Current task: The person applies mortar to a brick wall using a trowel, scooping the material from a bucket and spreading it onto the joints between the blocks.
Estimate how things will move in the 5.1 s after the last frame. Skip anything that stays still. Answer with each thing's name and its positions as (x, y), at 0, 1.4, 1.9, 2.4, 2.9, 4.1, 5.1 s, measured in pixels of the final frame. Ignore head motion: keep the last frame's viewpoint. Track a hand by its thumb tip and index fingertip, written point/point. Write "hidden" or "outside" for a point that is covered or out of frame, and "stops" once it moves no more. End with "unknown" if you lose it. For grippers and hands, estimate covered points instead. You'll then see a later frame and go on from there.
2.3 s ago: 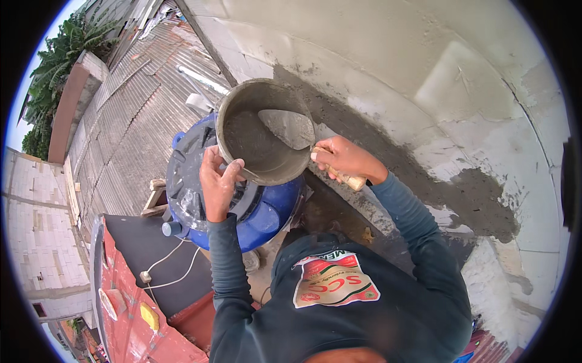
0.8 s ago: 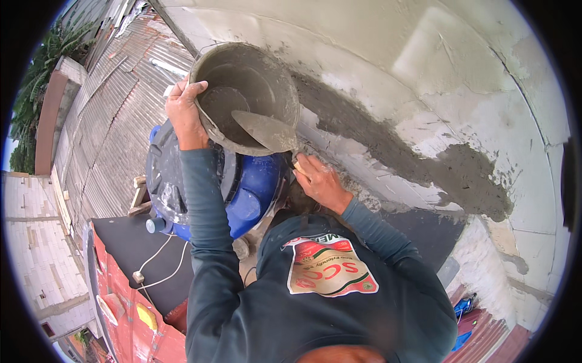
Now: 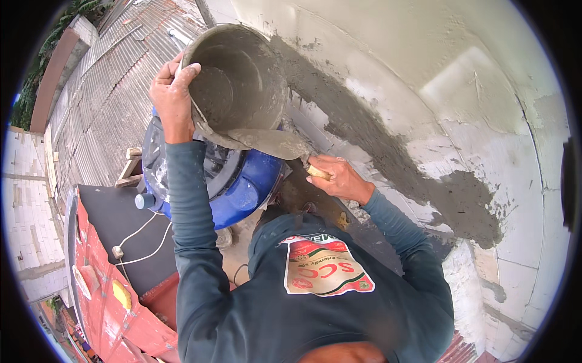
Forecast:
mortar-coated pale bucket: (233, 85) (125, 171) (127, 181) (173, 294) (210, 296) (223, 271) (192, 270)
trowel with wooden handle: (289, 147) (313, 119) (319, 97) (208, 147) (210, 246) (224, 235) (197, 255)
left hand: (190, 67)/(187, 69) (92, 216)/(80, 211) (91, 230)/(81, 227) (168, 319)/(168, 322) (213, 300)/(213, 306) (229, 280)/(227, 284) (207, 292)/(198, 291)
right hand: (314, 179)/(312, 160) (311, 134)/(315, 134) (320, 120)/(326, 115) (246, 186)/(239, 165) (224, 252)/(223, 244) (229, 235)/(236, 237) (211, 262)/(210, 256)

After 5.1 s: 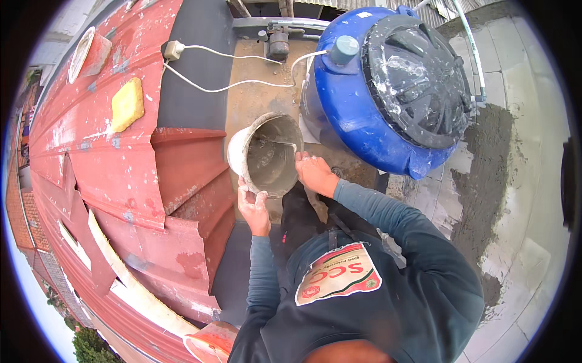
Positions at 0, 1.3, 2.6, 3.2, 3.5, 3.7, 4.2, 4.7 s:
mortar-coated pale bucket: (267, 155) (495, 157) (366, 38) (395, 41) (410, 52) (427, 64) (486, 124) (492, 161)
trowel with wooden handle: (287, 145) (490, 179) (474, 171) (476, 160) (448, 150) (468, 154) (493, 156) (486, 168)
left hand: (262, 193)/(250, 184) (474, 176)/(475, 159) (371, 102)/(338, 74) (403, 99)/(374, 64) (427, 100)/(395, 57) (447, 105)/(423, 62) (482, 137)/(482, 118) (477, 161)/(483, 144)
right hand: (299, 167)/(301, 160) (494, 204)/(484, 206) (470, 182)/(463, 181) (467, 167)/(464, 168) (444, 157)/(444, 158) (460, 161)/(459, 162) (482, 184)/(485, 177) (467, 178)/(465, 180)

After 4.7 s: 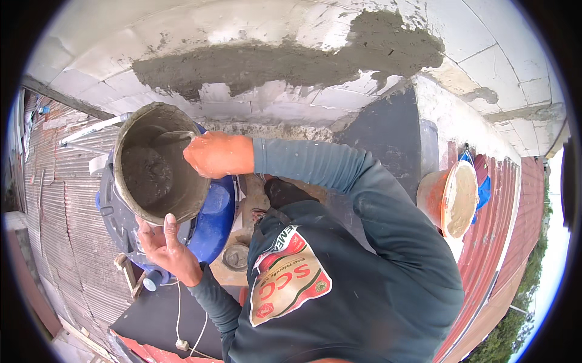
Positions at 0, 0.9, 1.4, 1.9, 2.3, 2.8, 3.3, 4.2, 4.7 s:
mortar-coated pale bucket: (161, 164) (135, 179) (126, 158) (110, 163) (123, 134) (100, 185) (116, 228) (118, 234) (119, 239)
trowel with wooden handle: (180, 137) (171, 159) (155, 142) (172, 88) (148, 116) (196, 84) (236, 119) (206, 101) (211, 108)
left hand: (167, 218)/(150, 212) (155, 235)/(141, 237) (145, 206)/(133, 211) (131, 203)/(122, 209) (141, 177)/(130, 181) (122, 231)/(113, 236) (139, 276)/(130, 280) (142, 281)/(130, 284) (141, 284)/(129, 291)
right hand: (199, 170)/(204, 166) (189, 153)/(200, 166) (172, 129)/(182, 144) (195, 77)/(201, 94) (167, 96)/(175, 116) (217, 81)/(219, 92) (243, 105)/(247, 115) (211, 113)/(215, 110) (220, 118)/(224, 113)

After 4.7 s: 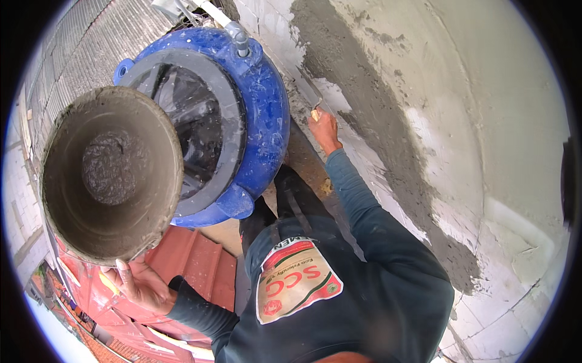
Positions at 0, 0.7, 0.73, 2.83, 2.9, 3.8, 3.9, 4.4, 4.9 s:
mortar-coated pale bucket: (112, 175) (115, 178) (115, 178) (227, 295) (235, 317) (200, 340) (169, 330) (106, 359) (103, 335)
trowel with wooden handle: (314, 96) (308, 90) (309, 90) (339, 219) (338, 233) (346, 327) (344, 325) (333, 316) (130, 311)
left hand: (119, 262)/(99, 250) (122, 265)/(101, 252) (122, 265)/(101, 253) (153, 275)/(137, 253) (162, 281)/(148, 258) (144, 301)/(132, 282) (126, 303)/(115, 287) (105, 334)/(99, 332) (121, 332)/(119, 330)
right hand: (310, 116)/(317, 114) (303, 111)/(309, 107) (303, 110)/(309, 106) (323, 225)/(323, 228) (321, 238)/(321, 239) (317, 331)/(326, 322) (316, 328)/(324, 320) (310, 317)/(316, 310) (162, 326)/(155, 313)

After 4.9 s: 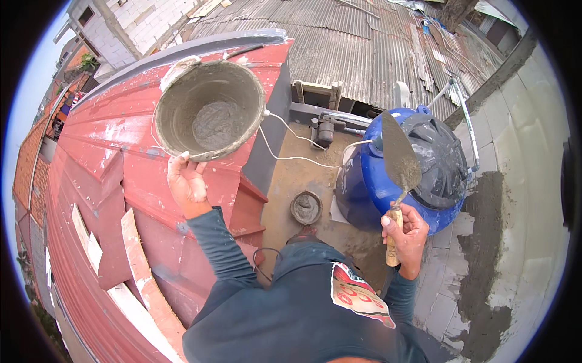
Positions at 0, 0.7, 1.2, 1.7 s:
mortar-coated pale bucket: (210, 111) (160, 189) (207, 169) hidden
trowel with wooden handle: (405, 172) (326, 180) (381, 209) (445, 337)
left hand: (182, 158)/(179, 152) (153, 214)/(155, 219) (317, 173)/(311, 161) (408, 331)/(422, 323)
right hand: (385, 218)/(391, 204) (328, 206)/(332, 203) (375, 237)/(376, 232) (431, 321)/(433, 321)

